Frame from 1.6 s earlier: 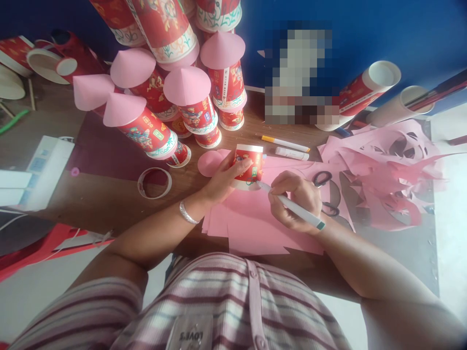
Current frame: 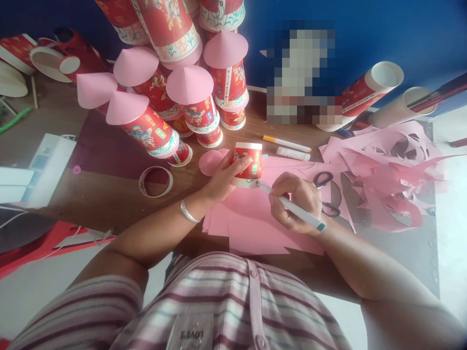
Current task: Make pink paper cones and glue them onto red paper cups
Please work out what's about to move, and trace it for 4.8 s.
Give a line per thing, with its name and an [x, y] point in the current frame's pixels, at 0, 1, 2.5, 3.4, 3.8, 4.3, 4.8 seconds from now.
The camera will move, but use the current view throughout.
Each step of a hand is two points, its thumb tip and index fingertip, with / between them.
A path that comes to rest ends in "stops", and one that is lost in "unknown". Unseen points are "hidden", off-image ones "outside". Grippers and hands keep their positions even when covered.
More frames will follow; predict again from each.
white marker with green end: [291, 206] [291, 207] [291, 208] [301, 194] [290, 215] stops
right hand: [273, 194]/[275, 200] [272, 194]/[274, 200] [272, 197]/[275, 203] [276, 189]/[284, 193] [273, 199]/[273, 208] stops

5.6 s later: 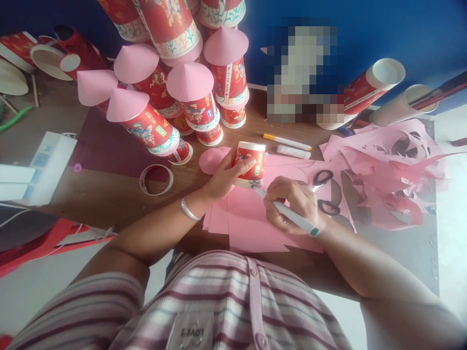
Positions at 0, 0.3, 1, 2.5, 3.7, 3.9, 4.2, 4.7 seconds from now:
white marker with green end: [286, 211] [285, 211] [300, 198] [290, 205] stops
right hand: [270, 197]/[271, 206] [269, 196]/[269, 206] [278, 191]/[282, 195] [272, 193]/[273, 197] stops

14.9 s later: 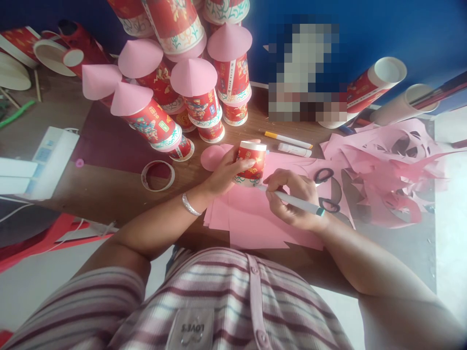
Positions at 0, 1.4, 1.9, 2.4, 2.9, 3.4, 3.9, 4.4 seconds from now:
white marker with green end: [290, 199] [300, 187] [296, 190] [289, 202] stops
left hand: [257, 161]/[261, 146] [250, 152]/[257, 136] [259, 157]/[259, 149] stops
right hand: [271, 191]/[273, 196] [279, 181]/[284, 189] [276, 186]/[280, 190] [272, 191]/[272, 196] stops

